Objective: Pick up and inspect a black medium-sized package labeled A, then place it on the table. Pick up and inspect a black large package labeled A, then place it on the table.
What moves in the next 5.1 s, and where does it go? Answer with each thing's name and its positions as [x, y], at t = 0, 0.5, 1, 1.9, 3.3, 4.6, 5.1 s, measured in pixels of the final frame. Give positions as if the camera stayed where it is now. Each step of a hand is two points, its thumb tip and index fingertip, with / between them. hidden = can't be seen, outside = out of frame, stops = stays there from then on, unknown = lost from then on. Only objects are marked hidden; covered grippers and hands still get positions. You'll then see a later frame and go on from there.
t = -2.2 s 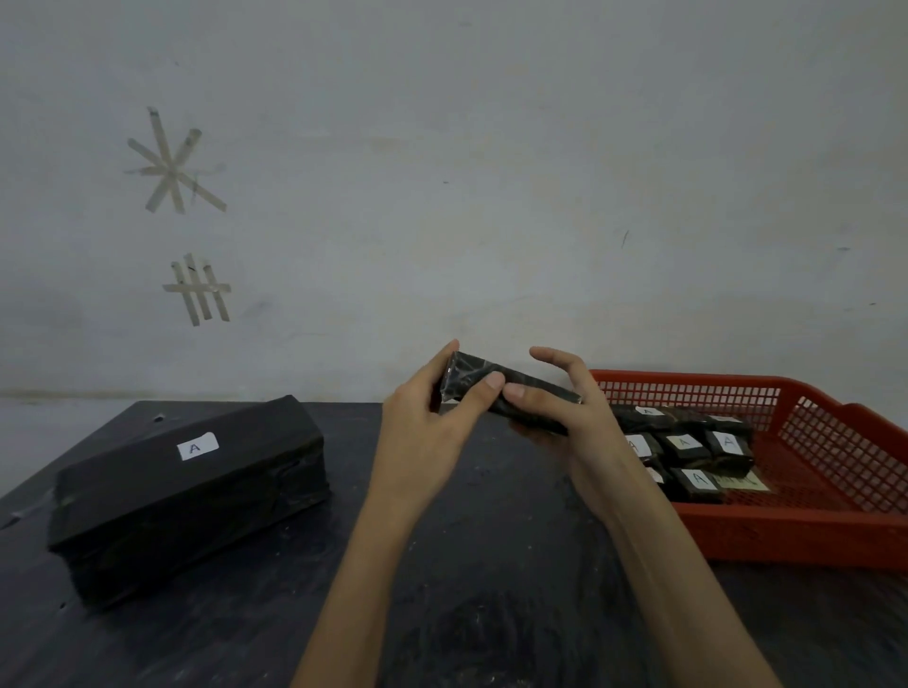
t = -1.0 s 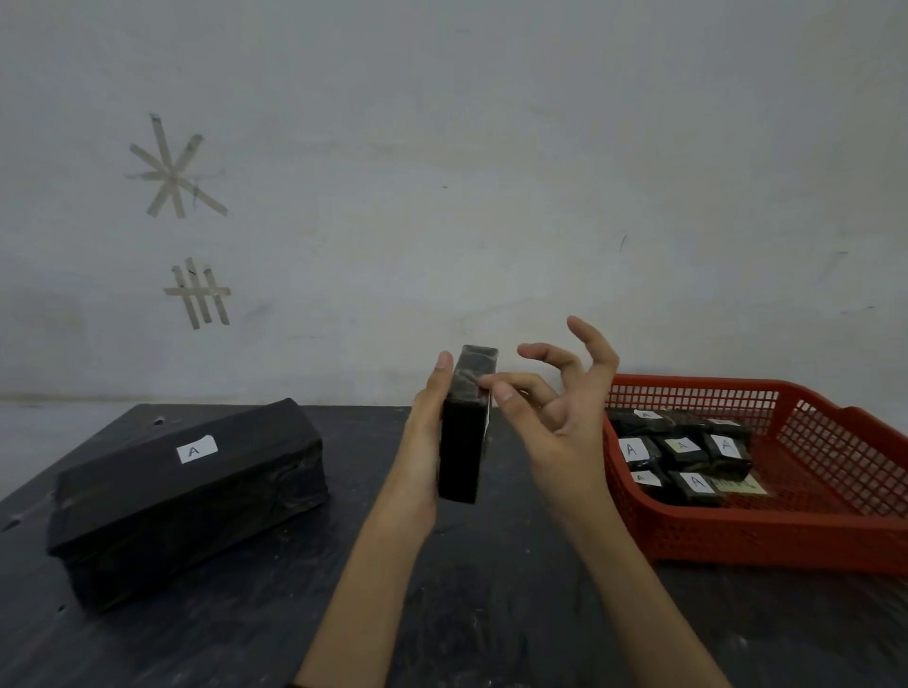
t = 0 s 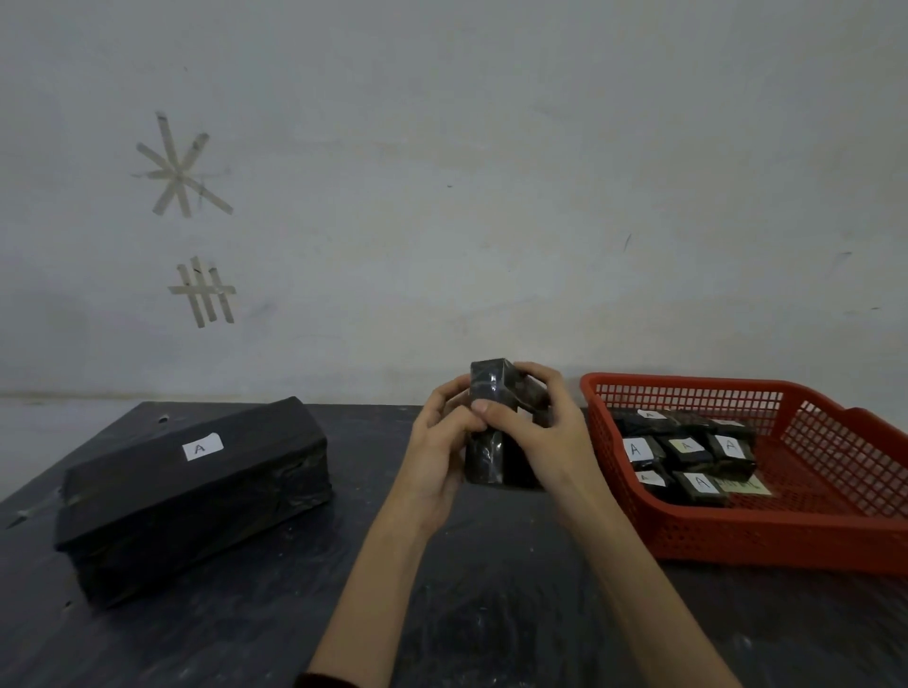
medium black package labeled A: [501, 423] [478, 417] [499, 506] [425, 421] [417, 438] stops
large black package labeled A: [197, 494] [197, 494] [197, 494] [197, 494] [186, 497] [507, 390] [475, 379]
left hand: [485, 422]/[486, 380] [423, 410]/[426, 391] [468, 443]/[468, 435] [403, 420]/[394, 421] [86, 472]/[40, 488] [437, 355]/[399, 331] [396, 352]/[383, 340]
right hand: [470, 405]/[503, 359] [498, 440]/[517, 410] [499, 457]/[495, 414] [442, 449]/[454, 424] [300, 431]/[313, 437] [586, 333]/[612, 314] [569, 350]/[589, 310]

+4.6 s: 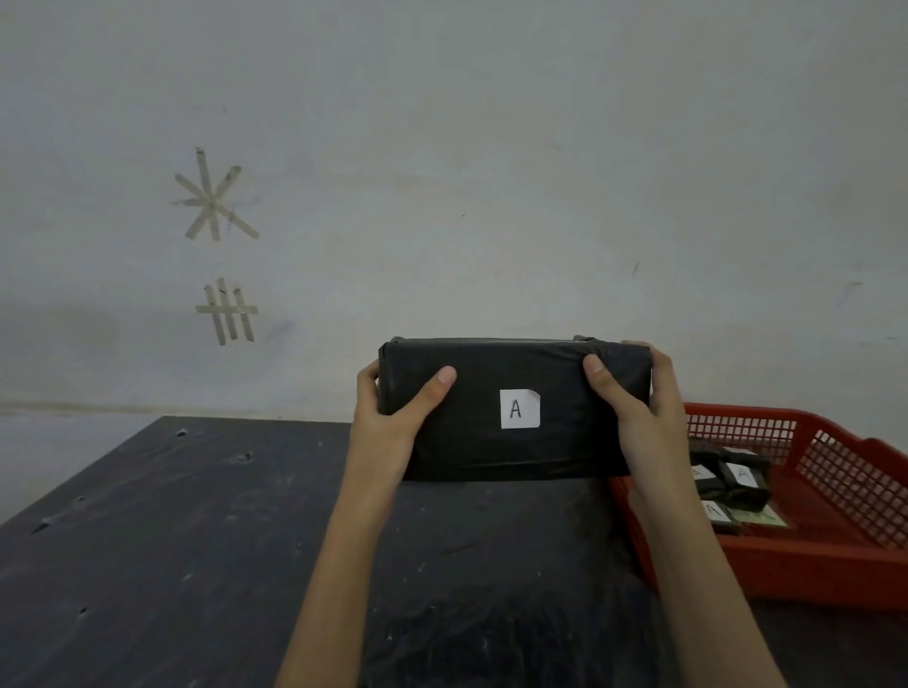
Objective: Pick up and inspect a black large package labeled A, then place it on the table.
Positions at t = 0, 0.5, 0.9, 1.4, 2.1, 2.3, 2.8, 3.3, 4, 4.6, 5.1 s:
large black package labeled A: [515, 409] [486, 400] [478, 385] [467, 380] [499, 399] [498, 402] [500, 403] [490, 398] [498, 401] [504, 420] [504, 416]
left hand: [449, 374]/[413, 351] [410, 371]/[397, 359] [401, 372]/[389, 352] [397, 378]/[369, 365] [452, 405]/[400, 376] [463, 413]/[392, 366] [457, 420]/[395, 371] [458, 404]/[391, 376] [433, 381]/[401, 390] [441, 397]/[403, 372] [454, 416]/[415, 384]
right hand: [592, 356]/[618, 338] [576, 372]/[596, 334] [533, 411]/[597, 331] [519, 424]/[598, 335] [548, 407]/[617, 336] [541, 406]/[594, 345] [529, 406]/[602, 343] [537, 438]/[595, 335] [566, 394]/[599, 341] [561, 392]/[593, 358] [543, 420]/[593, 350]

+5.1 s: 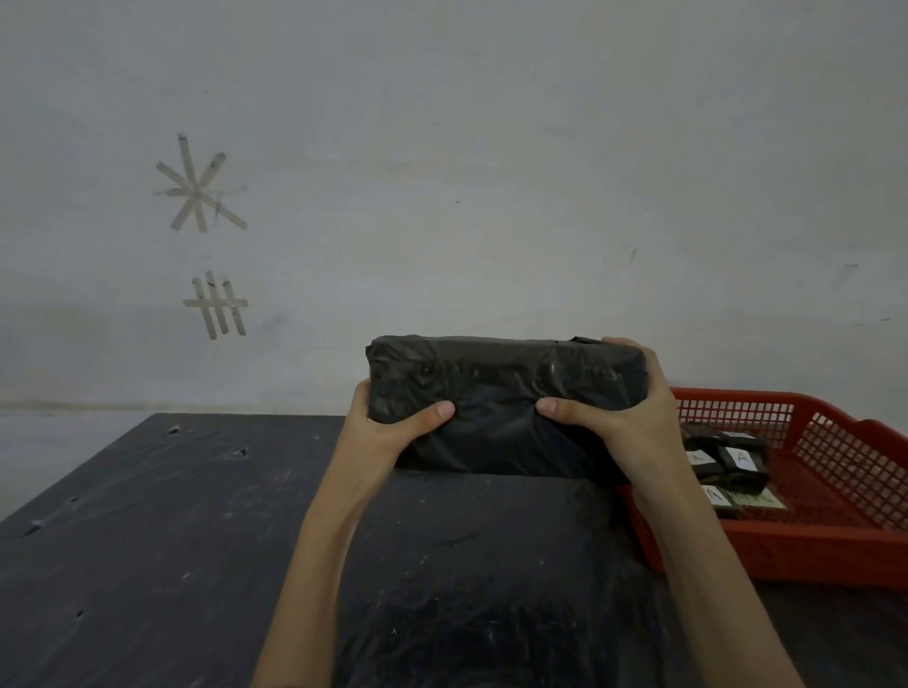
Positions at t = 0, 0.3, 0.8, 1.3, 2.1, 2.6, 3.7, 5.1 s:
large black package labeled A: [505, 406] [494, 393] [508, 383] [507, 389] [487, 393] [488, 393] [529, 380] [515, 368]
left hand: [454, 407]/[413, 376] [436, 389]/[406, 370] [402, 350]/[386, 367] [454, 396]/[394, 356] [416, 370]/[392, 372] [392, 351]/[387, 369] [512, 383]/[497, 360] [522, 432]/[510, 361]
right hand: [546, 410]/[595, 337] [542, 427]/[587, 329] [566, 393]/[595, 318] [543, 379]/[638, 296] [564, 380]/[594, 322] [589, 353]/[591, 353] [513, 405]/[592, 308] [574, 361]/[530, 390]

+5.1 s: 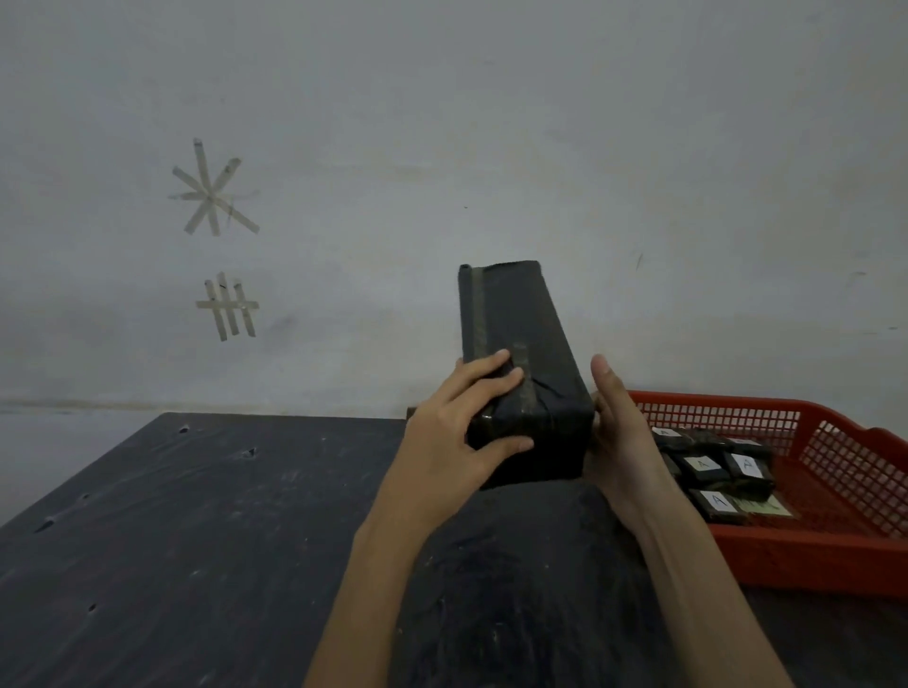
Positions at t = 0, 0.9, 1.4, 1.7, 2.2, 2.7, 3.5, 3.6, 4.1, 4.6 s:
large black package labeled A: [522, 372] [559, 337] [540, 385] [543, 397] [518, 380] [501, 444] [354, 427] [334, 428] [308, 417] [315, 410]
left hand: [529, 436]/[518, 365] [496, 360]/[487, 344] [552, 416]/[488, 359] [548, 413]/[492, 380] [535, 432]/[479, 371] [449, 512]/[452, 423] [274, 429]/[264, 443] [266, 427]/[242, 435] [245, 400]/[226, 395] [256, 391]/[236, 385]
right hand: [581, 366]/[536, 394] [515, 447]/[641, 331] [571, 389]/[562, 358] [564, 392]/[577, 380] [556, 413]/[569, 386] [615, 376]/[572, 406] [402, 403]/[437, 406] [385, 396]/[413, 404] [365, 388]/[387, 411] [373, 401]/[376, 433]

